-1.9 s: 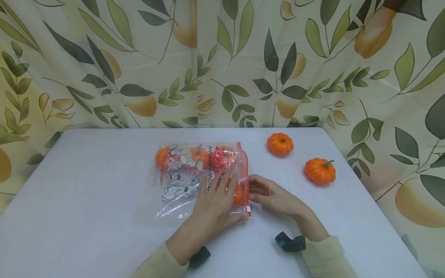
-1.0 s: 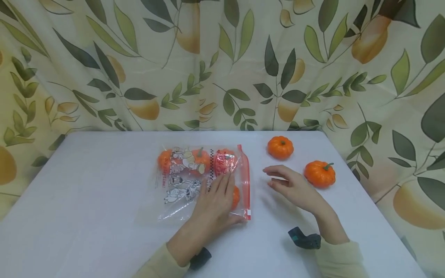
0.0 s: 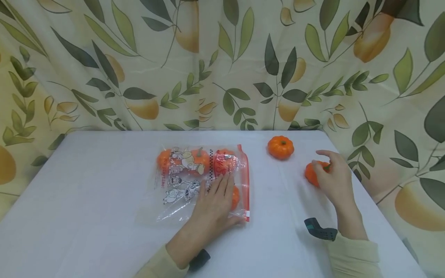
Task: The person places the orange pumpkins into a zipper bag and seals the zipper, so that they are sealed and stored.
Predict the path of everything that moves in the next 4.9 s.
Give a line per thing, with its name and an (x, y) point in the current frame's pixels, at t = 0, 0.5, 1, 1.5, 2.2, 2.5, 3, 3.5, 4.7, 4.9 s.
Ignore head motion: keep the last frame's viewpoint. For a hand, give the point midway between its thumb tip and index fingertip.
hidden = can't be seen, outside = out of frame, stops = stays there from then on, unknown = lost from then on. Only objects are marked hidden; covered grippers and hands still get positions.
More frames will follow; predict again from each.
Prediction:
small orange pumpkin: (318, 174) (319, 174) (319, 173) (309, 175) (302, 175) (303, 176) (296, 175) (285, 175) (253, 191) (253, 193)
right hand: (323, 155) (329, 162) (329, 163) (316, 164) (308, 167) (306, 169) (301, 169) (291, 170) (260, 186) (264, 187)

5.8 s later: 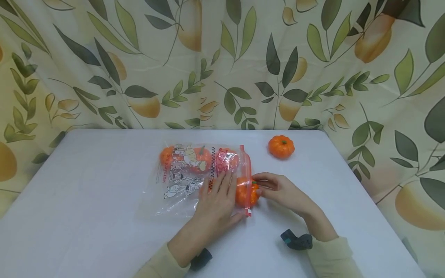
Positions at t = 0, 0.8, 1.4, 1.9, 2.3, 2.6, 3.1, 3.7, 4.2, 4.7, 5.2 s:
small orange pumpkin: (246, 192) (237, 194) (231, 194) (226, 194) hidden hidden hidden (224, 194) stops
small orange pumpkin: (217, 195) (203, 196) (197, 197) (194, 197) (190, 198) stops
right hand: (260, 184) (255, 189) (255, 193) (253, 192) (257, 188) (264, 181) (273, 169) (284, 148) (285, 140) (282, 141) (281, 143)

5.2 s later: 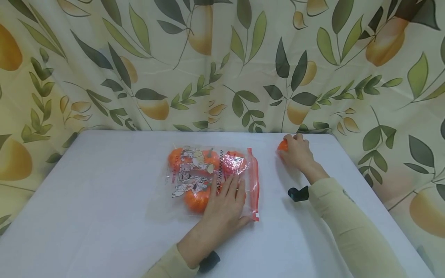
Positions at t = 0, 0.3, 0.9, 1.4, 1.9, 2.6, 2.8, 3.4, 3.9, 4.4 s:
small orange pumpkin: (289, 150) (289, 150) (289, 150) (288, 150) (282, 158) (278, 171) (278, 171) (272, 181) (261, 194) (260, 196)
right hand: (289, 146) (290, 145) (293, 145) (293, 145) (286, 153) (282, 166) (283, 167) (275, 177) (267, 187) (272, 192)

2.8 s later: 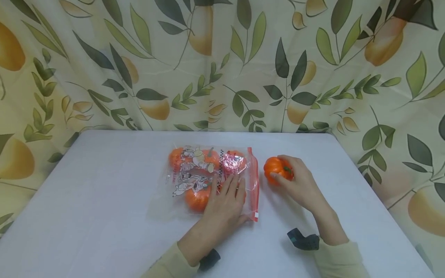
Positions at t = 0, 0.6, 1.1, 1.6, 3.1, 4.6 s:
small orange pumpkin: (232, 196) (232, 196) (232, 196) (231, 195) (211, 197) (200, 200)
small orange pumpkin: (278, 170) (272, 180) (261, 193) (260, 195) (244, 194) (236, 193)
small orange pumpkin: (199, 198) (199, 198) (199, 198) (198, 197) (182, 190) (172, 188)
right hand: (282, 166) (275, 176) (267, 186) (272, 191) (262, 191) (266, 182)

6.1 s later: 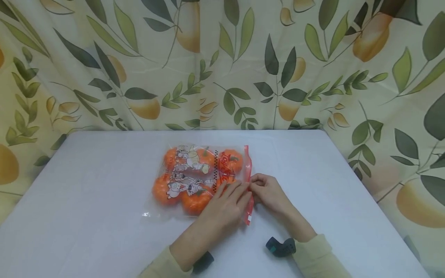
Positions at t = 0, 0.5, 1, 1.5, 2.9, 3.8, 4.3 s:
left hand: (255, 205) (258, 216) stops
right hand: (255, 184) (261, 180) (259, 167) (257, 156) (260, 148) (260, 157) (261, 177)

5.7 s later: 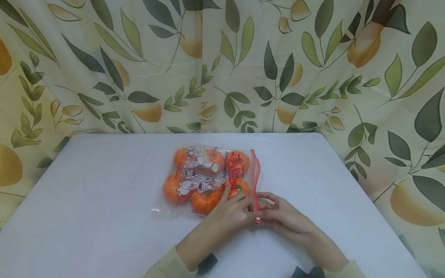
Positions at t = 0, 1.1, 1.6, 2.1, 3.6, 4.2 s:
small orange pumpkin: (177, 188) (178, 190) (179, 191) (179, 191) (179, 195) (180, 198)
right hand: (263, 202) (263, 202) (264, 199) (264, 189) (261, 181) (261, 172)

